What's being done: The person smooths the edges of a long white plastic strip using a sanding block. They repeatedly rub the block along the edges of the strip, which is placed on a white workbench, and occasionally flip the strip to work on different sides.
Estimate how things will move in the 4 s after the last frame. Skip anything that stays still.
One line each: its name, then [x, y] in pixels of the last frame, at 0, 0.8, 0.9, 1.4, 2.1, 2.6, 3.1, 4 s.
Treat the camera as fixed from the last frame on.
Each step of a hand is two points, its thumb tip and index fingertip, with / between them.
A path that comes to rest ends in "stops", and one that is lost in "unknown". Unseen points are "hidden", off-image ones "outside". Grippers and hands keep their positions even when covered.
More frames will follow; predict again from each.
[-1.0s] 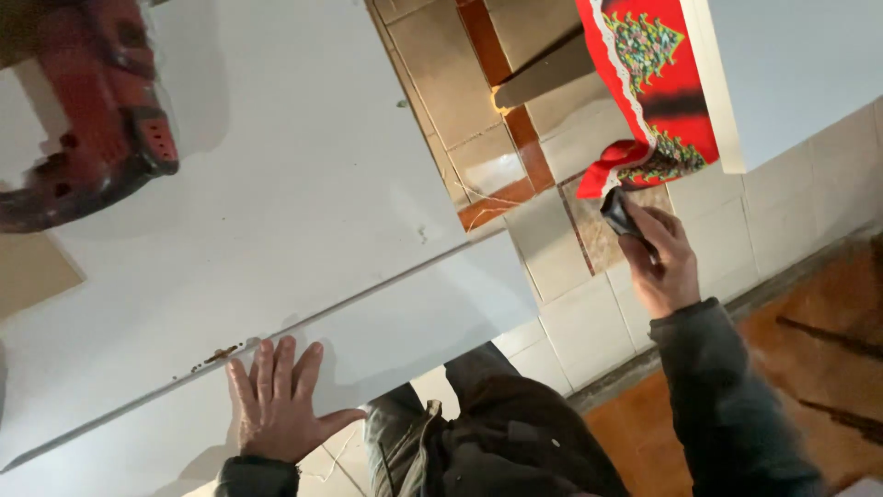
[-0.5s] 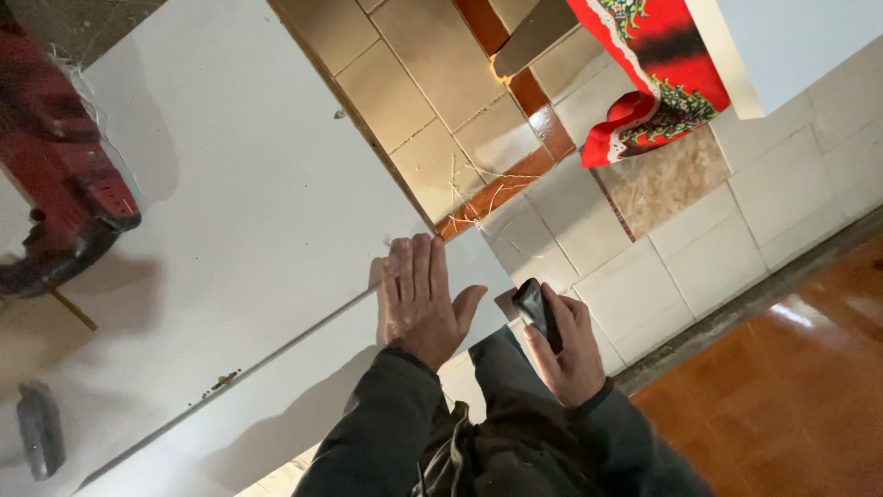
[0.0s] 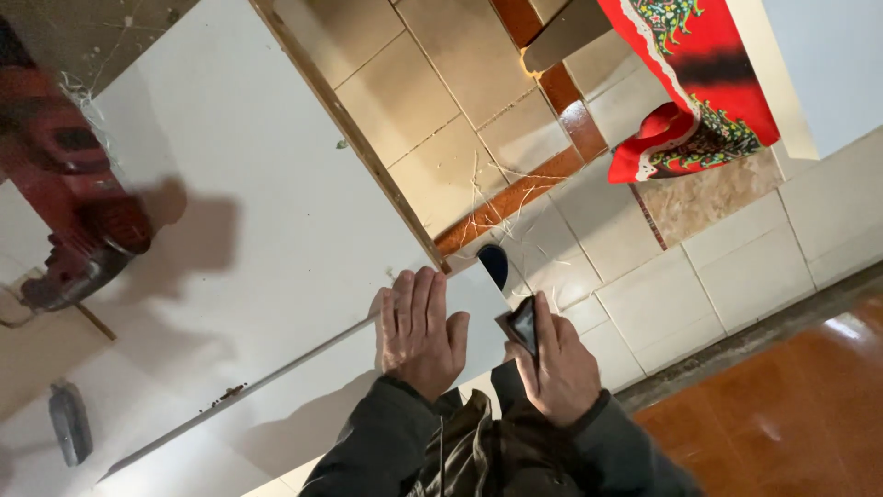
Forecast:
dark sanding block: [523, 326] [486, 273] [523, 324] [514, 328] [455, 231] [607, 398] [608, 354] [359, 451]
left hand: [461, 314]/[436, 277] [459, 315]/[438, 277] [461, 312]/[438, 276] [461, 313]/[437, 277] [454, 320]/[435, 278] [481, 318]/[443, 275] [571, 442]/[568, 398] [312, 406]/[264, 391]
right hand: [506, 343]/[539, 289] [478, 300]/[506, 242] [502, 335]/[531, 280] [502, 341]/[525, 290] [461, 270]/[487, 214] [599, 417]/[611, 369] [595, 374]/[623, 325] [387, 443]/[345, 444]

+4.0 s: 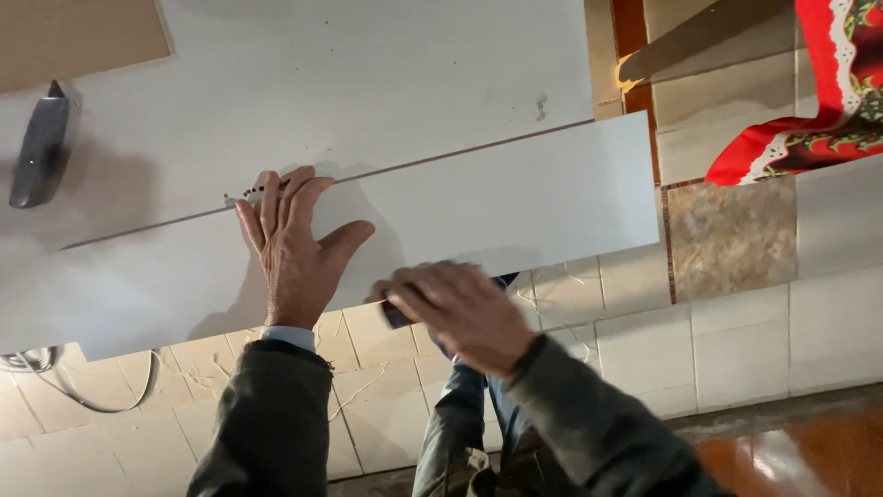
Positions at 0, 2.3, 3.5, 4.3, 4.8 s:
dark sanding block: [411, 302] [649, 263] [209, 354] [129, 366] [317, 326]
left hand: [373, 232]/[331, 185] [298, 247]/[232, 209] [111, 297]/[80, 257] [120, 294]/[75, 258] [123, 296]/[100, 254]
right hand: [439, 312]/[406, 281] [668, 255]/[671, 231] [225, 352]/[189, 334] [152, 364]/[112, 347] [323, 325]/[303, 304]

